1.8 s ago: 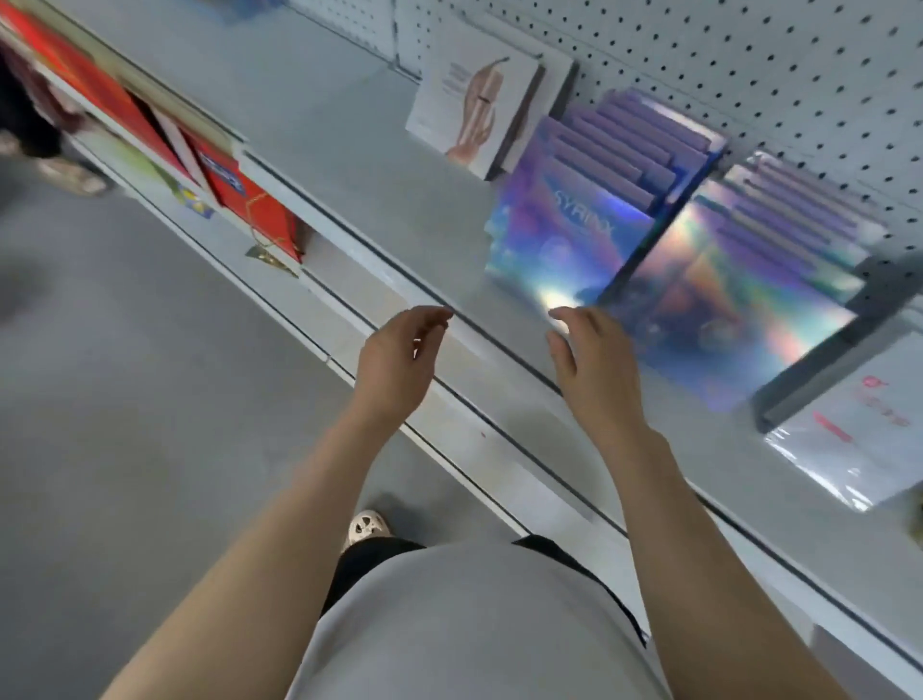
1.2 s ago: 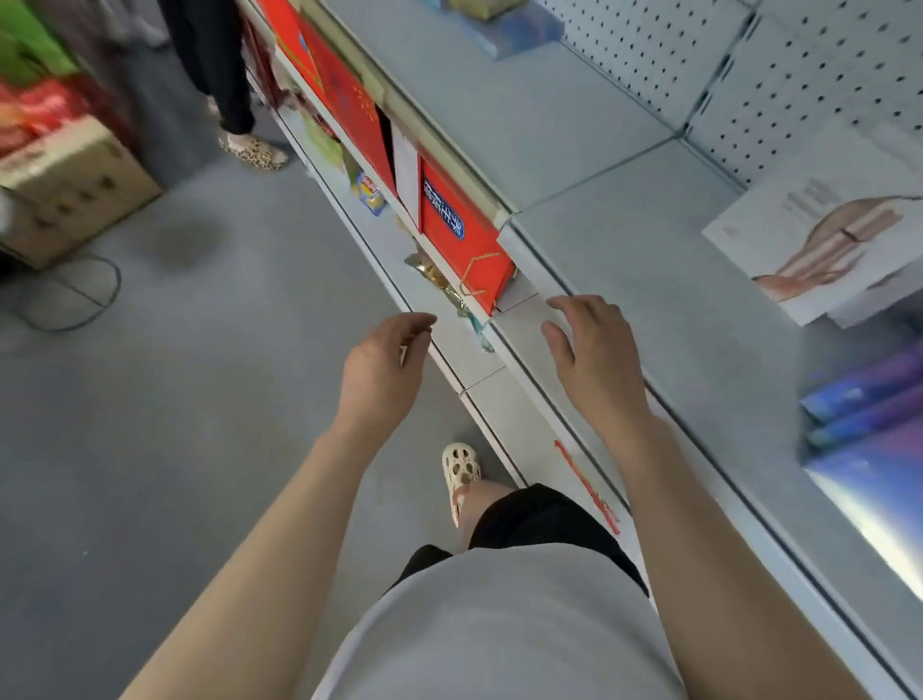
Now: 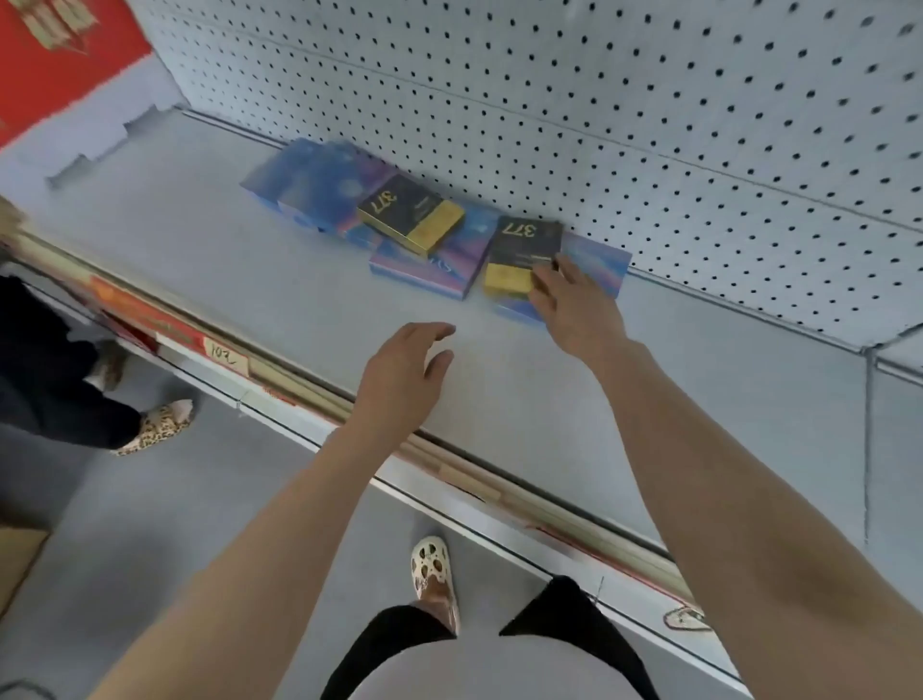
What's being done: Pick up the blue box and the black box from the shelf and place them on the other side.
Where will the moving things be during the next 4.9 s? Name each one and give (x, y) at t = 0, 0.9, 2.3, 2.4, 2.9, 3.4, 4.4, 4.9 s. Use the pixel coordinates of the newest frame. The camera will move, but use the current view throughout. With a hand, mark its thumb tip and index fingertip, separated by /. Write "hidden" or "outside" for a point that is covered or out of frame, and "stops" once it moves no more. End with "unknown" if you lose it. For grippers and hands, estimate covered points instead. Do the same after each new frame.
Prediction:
black and gold 377 box: (522, 255) (606, 304) (804, 422) (822, 471) outside outside hidden outside
holographic blue SYRINX box: (574, 274) (574, 274) (599, 359) (616, 371) (791, 552) outside outside outside
left hand: (443, 351)/(449, 328) (530, 353)/(541, 312) (572, 321)/(575, 318) (586, 326)/(596, 338) (814, 498)/(807, 534) outside outside outside
right hand: (537, 292)/(537, 275) (623, 331)/(653, 323) (875, 437)/(878, 436) (907, 494)/(908, 492) outside unknown

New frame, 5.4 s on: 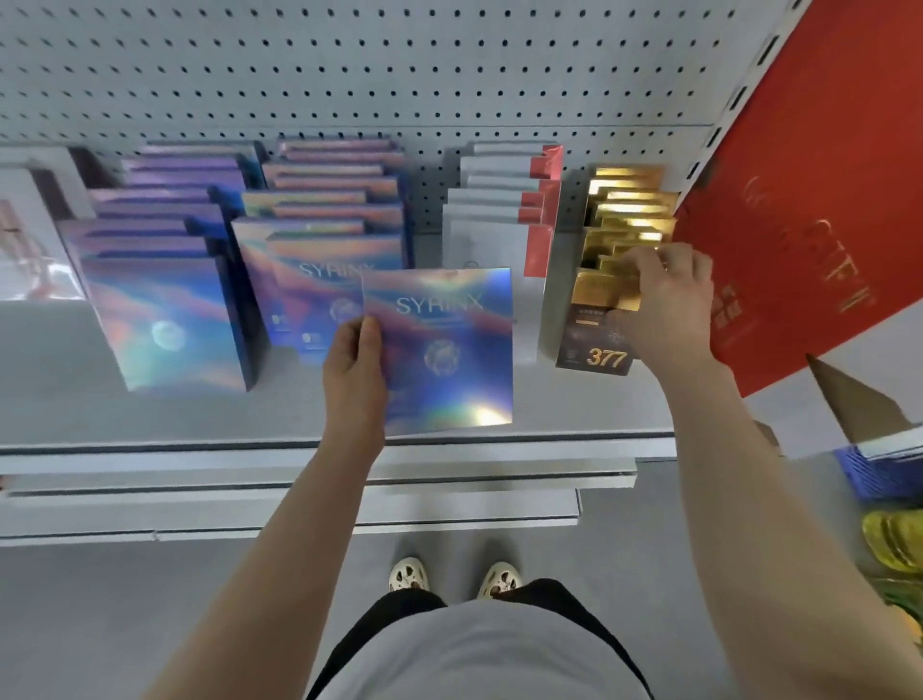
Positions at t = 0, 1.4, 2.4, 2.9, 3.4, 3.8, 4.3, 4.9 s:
holographic blue SYRINX box: (438, 349) (321, 315) hidden hidden hidden hidden hidden hidden
left hand: (368, 322)/(385, 334) (300, 362)/(262, 313) outside outside outside outside outside outside
right hand: (617, 309)/(629, 262) (351, 293)/(351, 252) (3, 617)/(2, 593) outside outside outside outside outside

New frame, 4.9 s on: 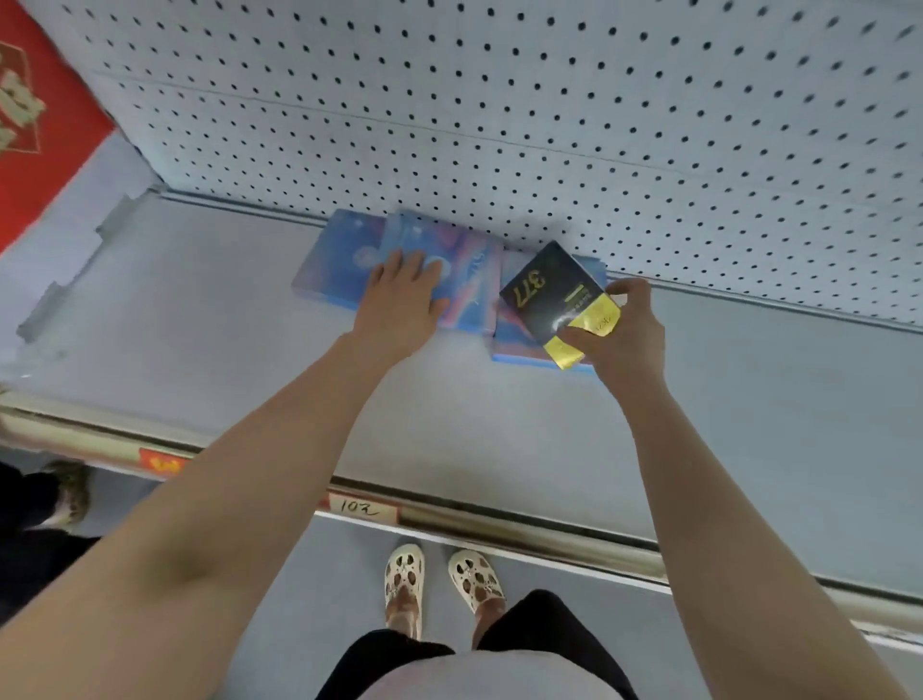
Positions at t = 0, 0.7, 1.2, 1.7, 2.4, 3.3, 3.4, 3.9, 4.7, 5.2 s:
black and gold 377 box: (560, 303) (577, 329) (624, 402) (836, 596) outside outside outside outside outside outside
holographic blue SYRINX box: (444, 274) (441, 351) (463, 403) (639, 471) outside outside outside outside outside outside
left hand: (437, 297)/(430, 263) (437, 367)/(404, 292) (447, 360)/(431, 359) (600, 435)/(608, 431) outside outside outside outside outside outside
right hand: (562, 334)/(606, 295) (583, 347)/(598, 345) (634, 435)/(641, 450) outside outside outside outside outside outside outside

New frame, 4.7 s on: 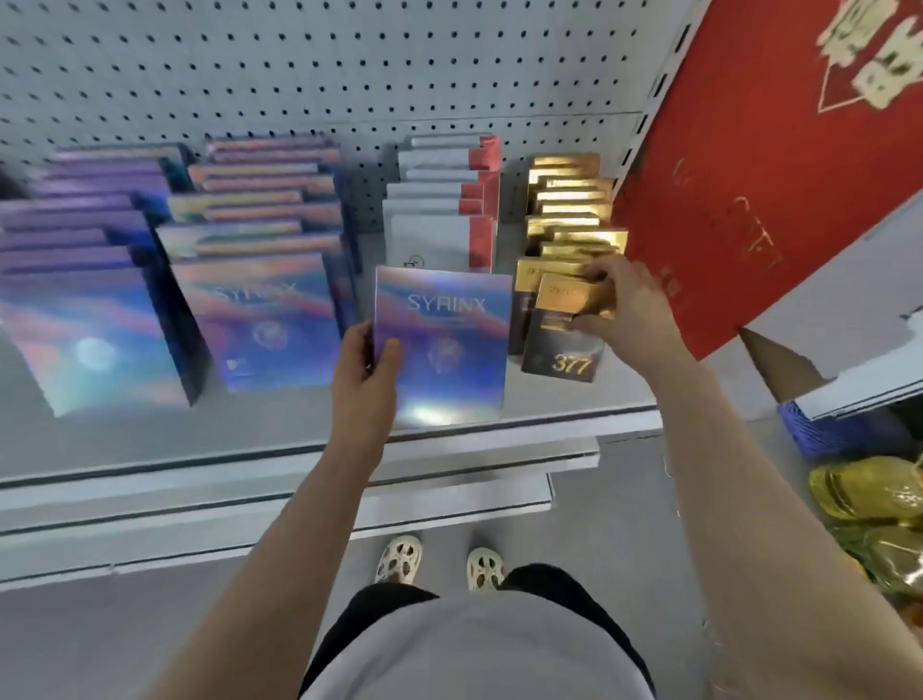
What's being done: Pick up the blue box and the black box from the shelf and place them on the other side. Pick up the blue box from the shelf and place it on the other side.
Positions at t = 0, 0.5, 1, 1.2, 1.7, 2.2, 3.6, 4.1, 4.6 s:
holographic blue SYRINX box: (441, 346) (444, 353) (305, 356) (267, 341) (262, 341) (282, 325) stops
left hand: (394, 346)/(396, 330) (394, 358)/(392, 342) (268, 402)/(229, 370) (266, 403)/(216, 364) (258, 403)/(211, 366) (111, 512)/(107, 482) outside outside outside
right hand: (576, 328)/(585, 277) (521, 287)/(528, 246) (333, 324)/(336, 294) (285, 313)/(280, 276) (287, 312)/(275, 270) (179, 392)/(170, 365) outside outside outside

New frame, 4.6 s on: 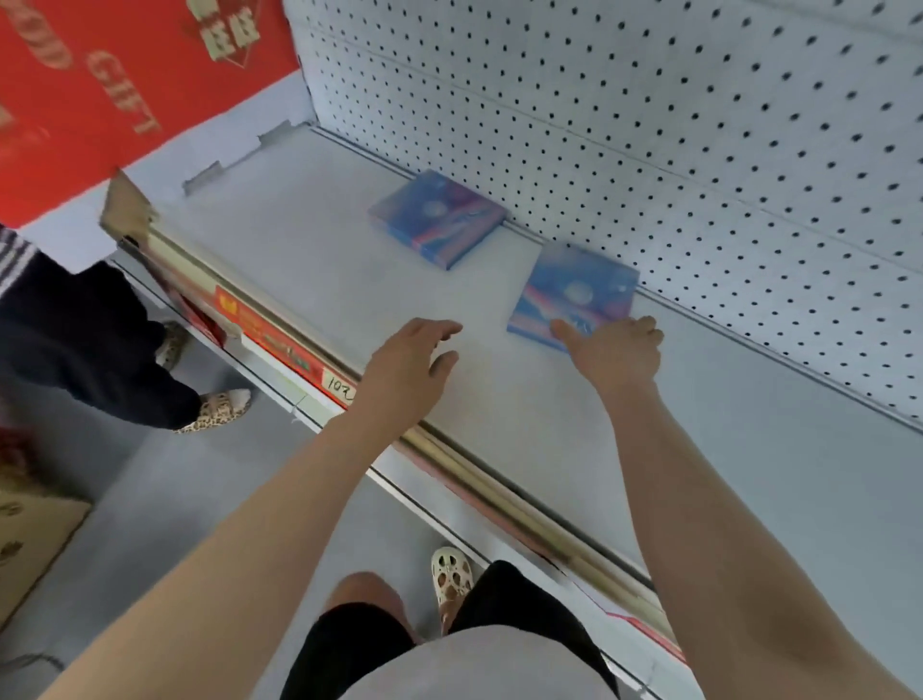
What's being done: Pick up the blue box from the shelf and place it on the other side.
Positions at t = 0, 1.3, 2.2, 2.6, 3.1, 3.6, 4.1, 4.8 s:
holographic blue SYRINX box: (574, 296) (533, 247) (550, 279) (575, 285) (618, 451) outside outside hidden
holographic blue SYRINX box: (438, 218) (438, 218) (439, 278) (437, 290) (500, 322) (758, 696) outside outside
left hand: (450, 353)/(457, 327) (444, 271)/(450, 230) (448, 289)/(449, 229) (454, 226)/(449, 228) (488, 245)/(484, 262) (775, 597)/(761, 617) outside outside
right hand: (559, 317)/(621, 333) (542, 273)/(562, 260) (518, 333)/(543, 334) (583, 313)/(597, 315) (727, 476)/(697, 494) outside unknown

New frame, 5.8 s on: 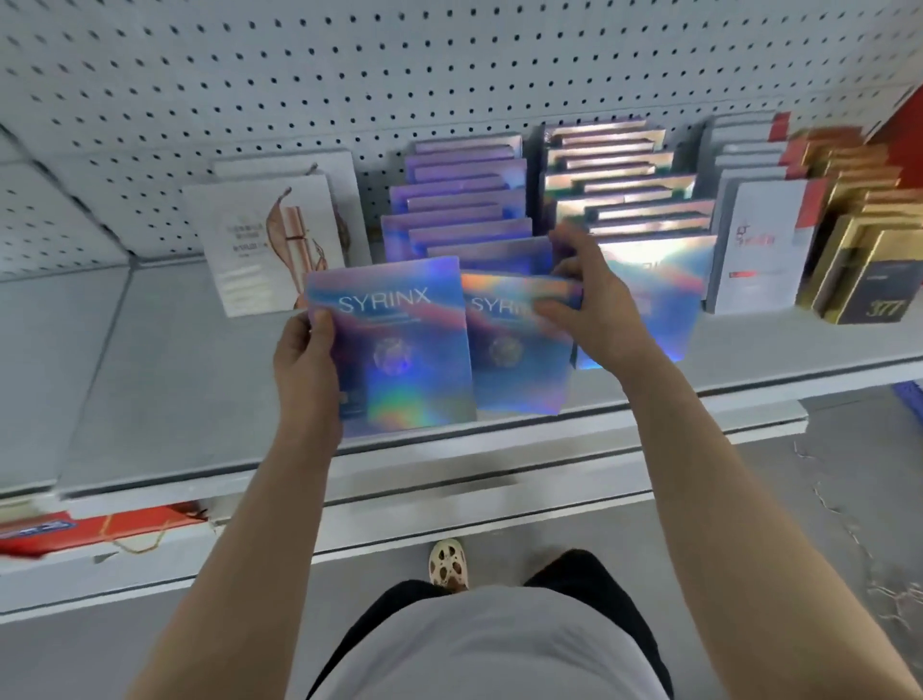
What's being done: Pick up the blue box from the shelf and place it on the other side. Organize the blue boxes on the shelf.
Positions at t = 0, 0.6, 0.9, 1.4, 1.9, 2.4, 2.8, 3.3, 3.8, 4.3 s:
holographic blue SYRINX box: (512, 343) (497, 319) (503, 311) stops
holographic blue SYRINX box: (391, 348) (414, 376) (471, 371) (657, 312) (645, 302) (652, 299) (652, 299) hidden hidden hidden
pair of white cosmetic boxes: (271, 240) (271, 240) (271, 240) (271, 240) (271, 240) (271, 240) (286, 242) (271, 253) (225, 233) (224, 229)
left hand: (326, 313)/(341, 318) (333, 364)/(352, 372) (387, 353)/(405, 358) (586, 336)/(572, 302) (605, 339)/(573, 299) (514, 324)/(518, 288) (264, 290)/(206, 246) (229, 278)/(191, 246) (189, 253)/(145, 226) (189, 258)/(129, 221)
right hand: (539, 306)/(549, 244) (523, 291)/(498, 238) (560, 246)/(550, 214) (673, 307)/(673, 254) (657, 304)/(665, 238) (594, 244)/(596, 204) (334, 212)/(316, 139) (273, 238)/(277, 166) (235, 217)/(233, 159) (237, 218)/(226, 153)

